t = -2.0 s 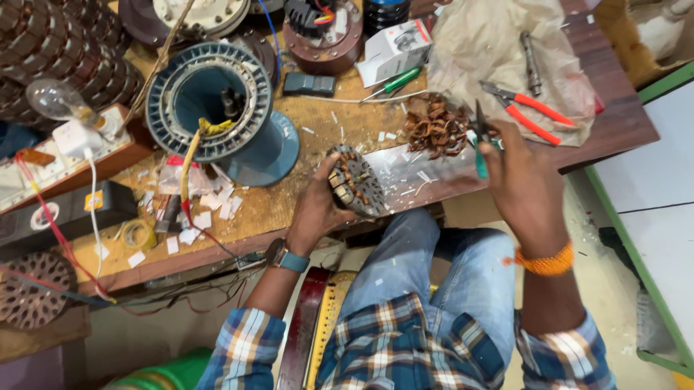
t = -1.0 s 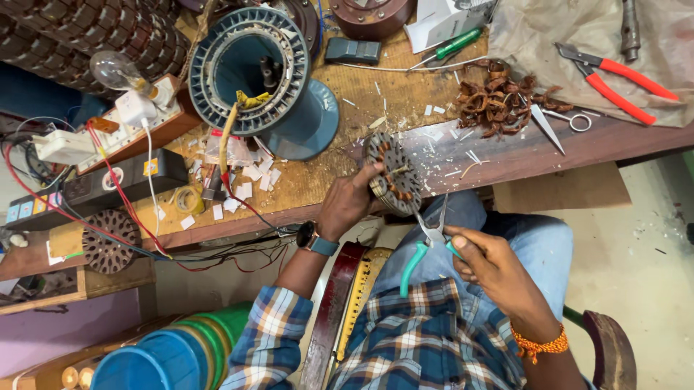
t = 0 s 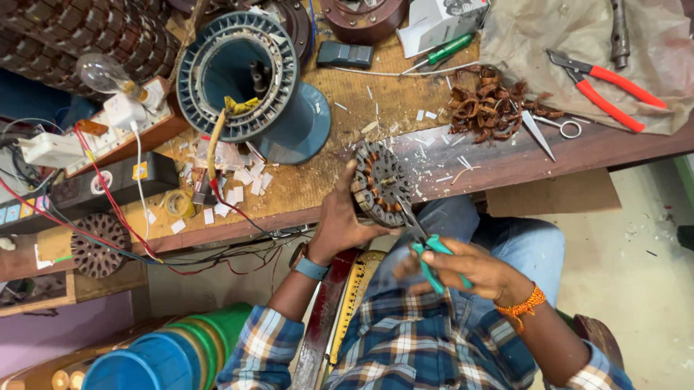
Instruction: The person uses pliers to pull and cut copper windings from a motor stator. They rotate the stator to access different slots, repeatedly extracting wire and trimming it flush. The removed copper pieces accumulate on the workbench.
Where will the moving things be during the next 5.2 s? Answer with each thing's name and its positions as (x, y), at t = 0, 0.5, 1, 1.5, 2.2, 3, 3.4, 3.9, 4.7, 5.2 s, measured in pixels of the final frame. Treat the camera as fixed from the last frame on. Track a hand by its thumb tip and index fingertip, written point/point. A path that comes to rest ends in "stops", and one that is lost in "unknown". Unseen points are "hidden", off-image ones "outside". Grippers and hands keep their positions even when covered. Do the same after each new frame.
round slotted motor stator with copper windings: (381, 184) (381, 187) (366, 162) (384, 169) (378, 177) (373, 183) (377, 177) (382, 170) (390, 172) (378, 167)
teal-handled long-nose pliers: (425, 243) (426, 229) (558, 146) (531, 121) (420, 236) (423, 237) (425, 239) (433, 216) (540, 160) (530, 126)
left hand: (397, 235)/(349, 156) (401, 232)/(354, 163) (389, 209)/(328, 135) (390, 212)/(352, 142) (378, 205)/(343, 155) (369, 200)/(344, 154) (360, 195)/(343, 157) (367, 181)/(353, 148) (396, 200)/(371, 154) (404, 201)/(348, 142)
right hand: (429, 254)/(411, 252) (430, 240)/(433, 221) (534, 153)/(556, 153) (561, 119)/(564, 131) (437, 230)/(423, 224) (413, 258)/(409, 257) (417, 254)/(416, 256) (425, 223)/(428, 198) (513, 161)/(535, 145) (540, 133)/(553, 113)

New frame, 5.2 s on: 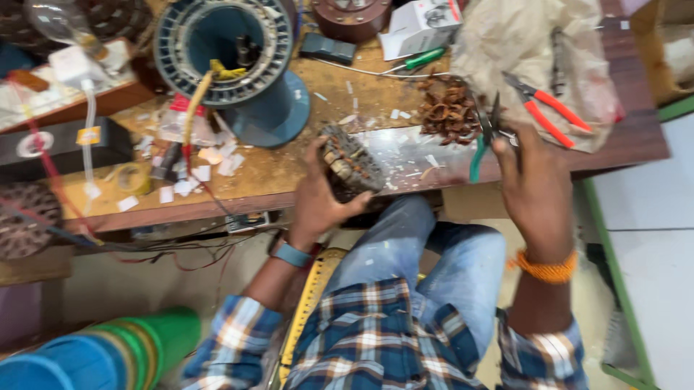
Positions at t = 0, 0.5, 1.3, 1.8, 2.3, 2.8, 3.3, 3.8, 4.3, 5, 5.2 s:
round slotted motor stator with copper windings: (349, 163) (356, 165) (354, 181) (356, 192) (359, 179) (359, 166) (355, 179) (352, 183) (345, 188) (362, 211) (364, 214)
teal-handled long-nose pliers: (487, 136) (403, 232) (384, 236) (392, 255) (456, 222) (501, 131) (405, 242) (385, 235) (382, 253) (387, 283) (387, 283)
left hand: (371, 197)/(323, 135) (352, 193)/(326, 139) (364, 234)/(326, 138) (371, 230)/(332, 152) (380, 222)/(331, 154) (363, 206)/(328, 136) (354, 206)/(326, 157) (351, 229)/(319, 157) (348, 219)/(319, 165) (364, 267)/(343, 189) (362, 268)/(340, 190)
right hand: (495, 143)/(506, 127) (424, 234)/(412, 221) (403, 235)/(393, 224) (379, 272)/(384, 265) (446, 224)/(432, 222) (503, 133)/(520, 112) (426, 244)/(413, 235) (403, 236)/(403, 214) (375, 269)/(374, 278) (399, 291)/(392, 306) (403, 293)/(398, 309)

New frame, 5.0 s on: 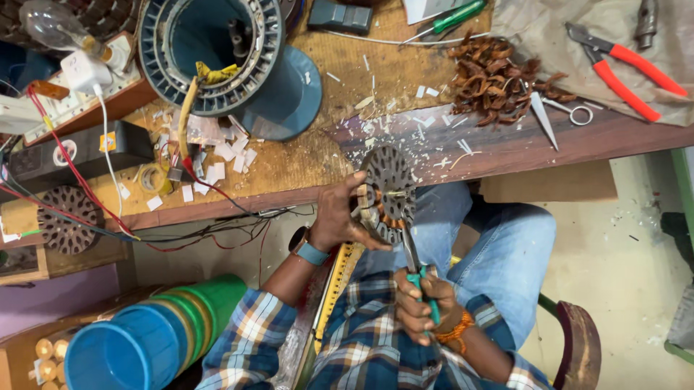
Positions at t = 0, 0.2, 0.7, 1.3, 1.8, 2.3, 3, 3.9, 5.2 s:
round slotted motor stator with copper windings: (388, 195) (391, 197) (393, 158) (405, 130) (378, 149) (388, 165) (385, 170) (385, 176) (369, 142)
teal-handled long-nose pliers: (416, 271) (417, 270) (445, 241) (481, 244) (433, 245) (434, 245) (427, 241) (422, 226) (557, 132)
left hand: (392, 252)/(366, 173) (391, 253)/(363, 173) (407, 196)/(364, 116) (423, 150)/(380, 69) (398, 197)/(345, 107) (400, 203)/(361, 137) (390, 220)/(355, 127) (402, 225)/(375, 166) (394, 195)/(329, 108)
right hand: (430, 280)/(422, 295) (435, 281)/(428, 297) (445, 244)/(412, 216) (478, 263)/(473, 225) (438, 262)/(420, 218) (436, 255)/(416, 231) (434, 257)/(411, 229) (412, 224)/(415, 213) (538, 138)/(562, 120)

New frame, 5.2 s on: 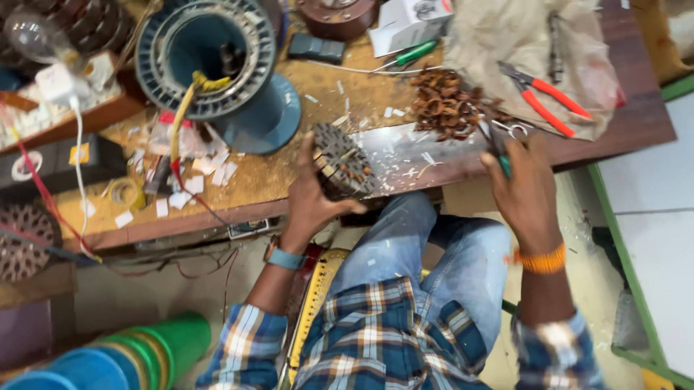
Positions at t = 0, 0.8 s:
round slotted motor stator with copper windings: (342, 161) (353, 173)
teal-handled long-nose pliers: (499, 152) (457, 163)
left hand: (365, 210)/(304, 130) (358, 201)/(321, 148)
right hand: (484, 157)/(501, 141) (480, 152)/(468, 136)

